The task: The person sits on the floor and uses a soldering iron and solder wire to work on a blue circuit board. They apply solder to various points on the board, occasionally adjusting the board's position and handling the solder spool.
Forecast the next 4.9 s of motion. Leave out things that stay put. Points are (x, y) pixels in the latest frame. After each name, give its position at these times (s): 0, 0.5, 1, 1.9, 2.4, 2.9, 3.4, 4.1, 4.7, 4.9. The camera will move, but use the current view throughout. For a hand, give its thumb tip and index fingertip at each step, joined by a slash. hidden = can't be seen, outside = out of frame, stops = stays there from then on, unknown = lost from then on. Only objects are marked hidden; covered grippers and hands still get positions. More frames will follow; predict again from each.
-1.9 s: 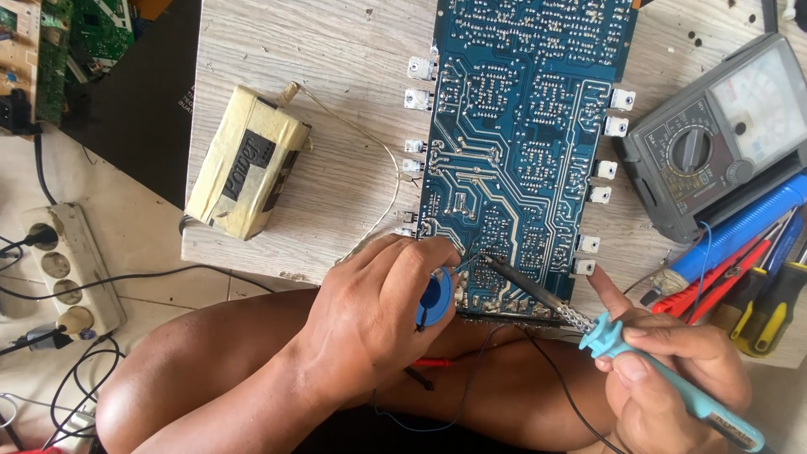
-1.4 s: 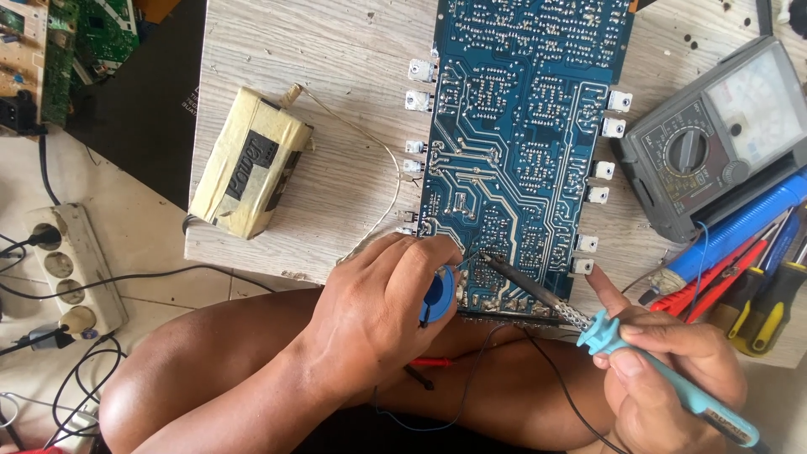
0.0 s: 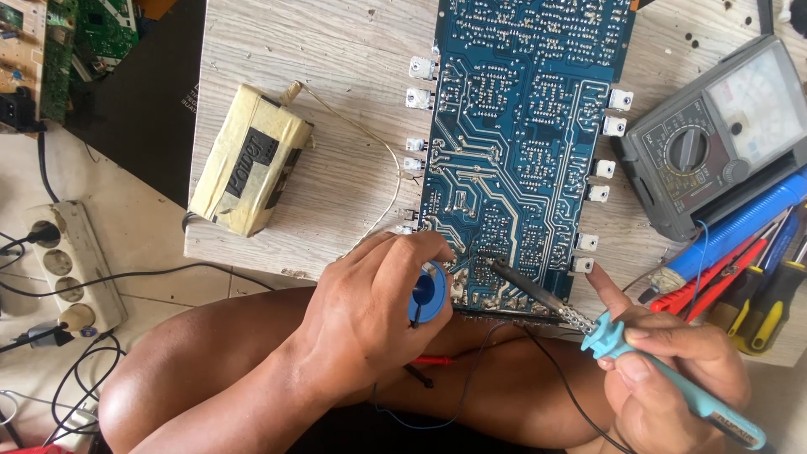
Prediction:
light blue soldering iron: (610, 339) (604, 341) (604, 340) (606, 340) (617, 334) (599, 326) stops
blue solder wire spool: (426, 293) (432, 297) (433, 294) (427, 292) (423, 289) (434, 284) (439, 285) (440, 284) (444, 284) (447, 283)
left hand: (443, 279)/(443, 253) (442, 279)/(450, 256) (447, 272)/(449, 254) (445, 276)/(443, 254) (439, 272)/(438, 248) (449, 260)/(452, 245) (449, 260)/(455, 244) stops
right hand: (633, 360)/(638, 350) (626, 359)/(631, 348) (625, 358)/(633, 349) (627, 358)/(635, 349) (645, 357)/(650, 345) (621, 347)/(626, 336) stops

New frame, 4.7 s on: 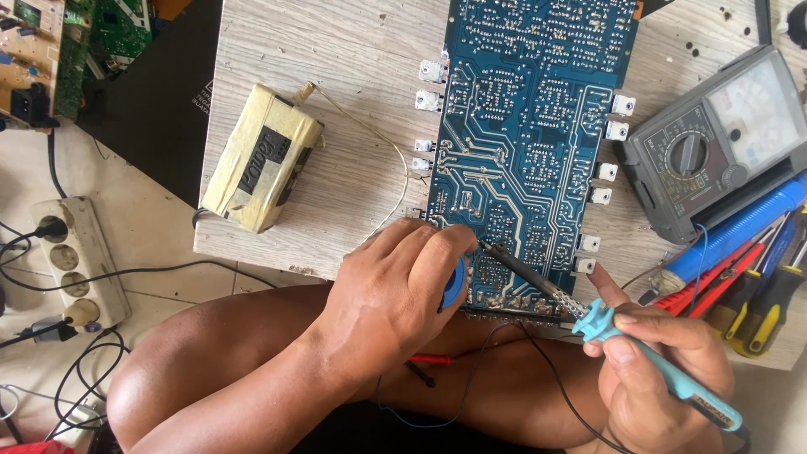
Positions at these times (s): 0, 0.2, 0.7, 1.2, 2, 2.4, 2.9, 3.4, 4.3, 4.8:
light blue soldering iron: (600, 324) (600, 325) (611, 319) (722, 347) outside (783, 381) (631, 310) (625, 313) (593, 305) (609, 305)
blue solder wire spool: (451, 280) (454, 279) (408, 238) (295, 117) (359, 37) stops
left hand: (458, 255)/(466, 241) (456, 260)/(467, 241) (443, 234)/(419, 200) (332, 142)/(287, 79) (383, 66)/outside (470, 259)/(495, 190) (482, 260)/(497, 196) (486, 256)/(494, 194) (463, 251)/(488, 176) (466, 254)/(491, 181)
right hand: (621, 342)/(626, 332) (622, 341)/(625, 332) (635, 341)/(640, 327) (761, 384)/(762, 362) outside outside (653, 328)/(659, 321) (646, 329)/(651, 323) (609, 319)/(611, 306) (627, 318)/(629, 307)

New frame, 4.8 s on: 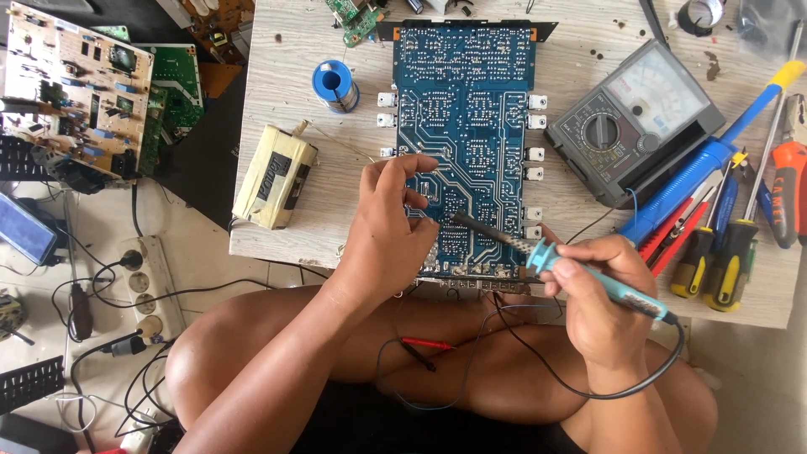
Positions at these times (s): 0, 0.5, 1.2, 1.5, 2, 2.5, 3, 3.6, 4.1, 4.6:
light blue soldering iron: (547, 259) (572, 253) outside outside outside (560, 293) (550, 292) stops
left hand: (420, 226)/(428, 166) (418, 224)/(434, 180) (437, 244)/(449, 189) (436, 246)/(452, 204) (420, 225)/(432, 218) (422, 226)/(426, 234) (415, 219)/(420, 230) (408, 219)/(414, 227) (415, 207)/(416, 209) (351, 161)/(348, 158)
right hand: (562, 266)/(564, 259) (594, 261)/(596, 256) outside outside outside (577, 302)/(583, 295) (564, 301)/(572, 293) stops

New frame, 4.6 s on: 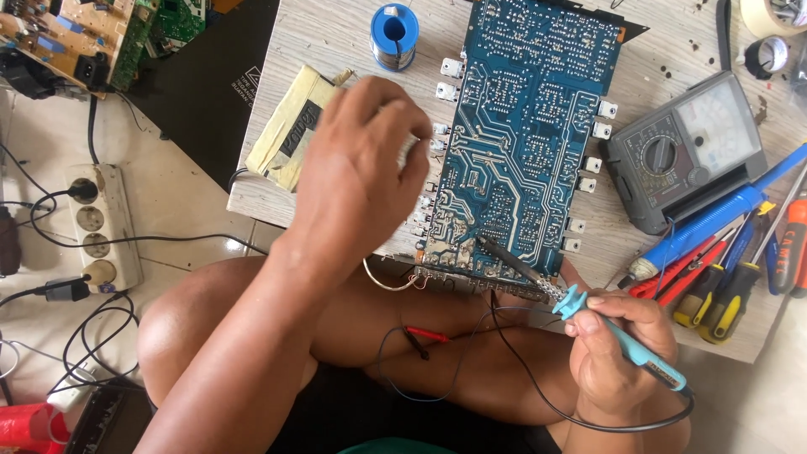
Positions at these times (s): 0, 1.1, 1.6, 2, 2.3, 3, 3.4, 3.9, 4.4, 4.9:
blue solder wire spool: (395, 35) (395, 35) (395, 35) (395, 35) (402, 42) (429, 199) (444, 218) (455, 206) (466, 195) (466, 196)
left hand: (419, 135)/(418, 131) (372, 126)/(381, 122) (384, 129)/(389, 122) (361, 80)/(376, 20) (410, 55)/(404, 23) (465, 207)/(463, 197) (461, 219)/(471, 211) (459, 216)/(460, 220) (456, 220)/(458, 227) (458, 217)/(458, 227)
right hand: (587, 317)/(598, 311) (589, 314)/(597, 313) (589, 314)/(598, 313) (606, 315)/(615, 316) (602, 311)/(610, 311) (599, 306)/(609, 300) (598, 310)/(610, 302) (579, 310)/(593, 303) stops

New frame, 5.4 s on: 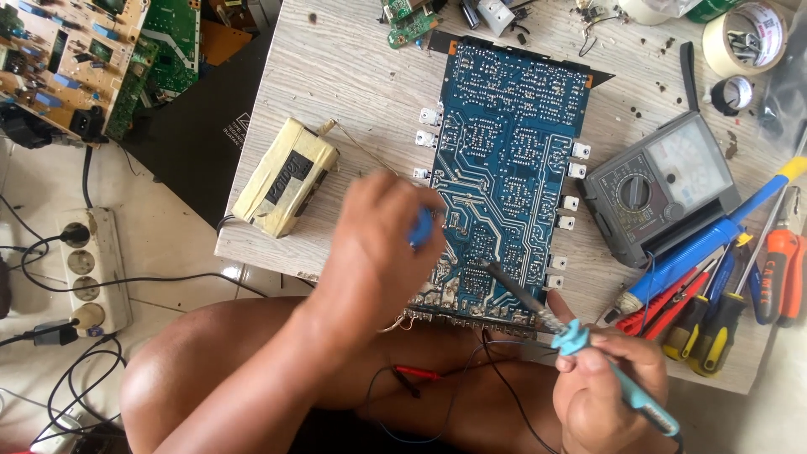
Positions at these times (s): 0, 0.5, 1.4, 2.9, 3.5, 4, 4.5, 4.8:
light blue soldering iron: (574, 340) outside (566, 417) (396, 187) (413, 182) (415, 184) (421, 184) (422, 185)
blue solder wire spool: (420, 228) (385, 115) stops
red utility knife: (666, 304) (666, 304) (666, 304) outside (706, 342) (621, 304) (610, 311) (611, 309)
left hand: (432, 221)/(434, 206) (398, 127)/(405, 83) outside (416, 237)/(393, 216) (430, 251)/(395, 220) (431, 259)/(400, 222) stops
right hand: (587, 354)/(597, 344) outside outside/(622, 441) outside (527, 260)/(529, 229) (499, 244)/(491, 245) (489, 238)/(482, 244) (488, 238)/(481, 246)

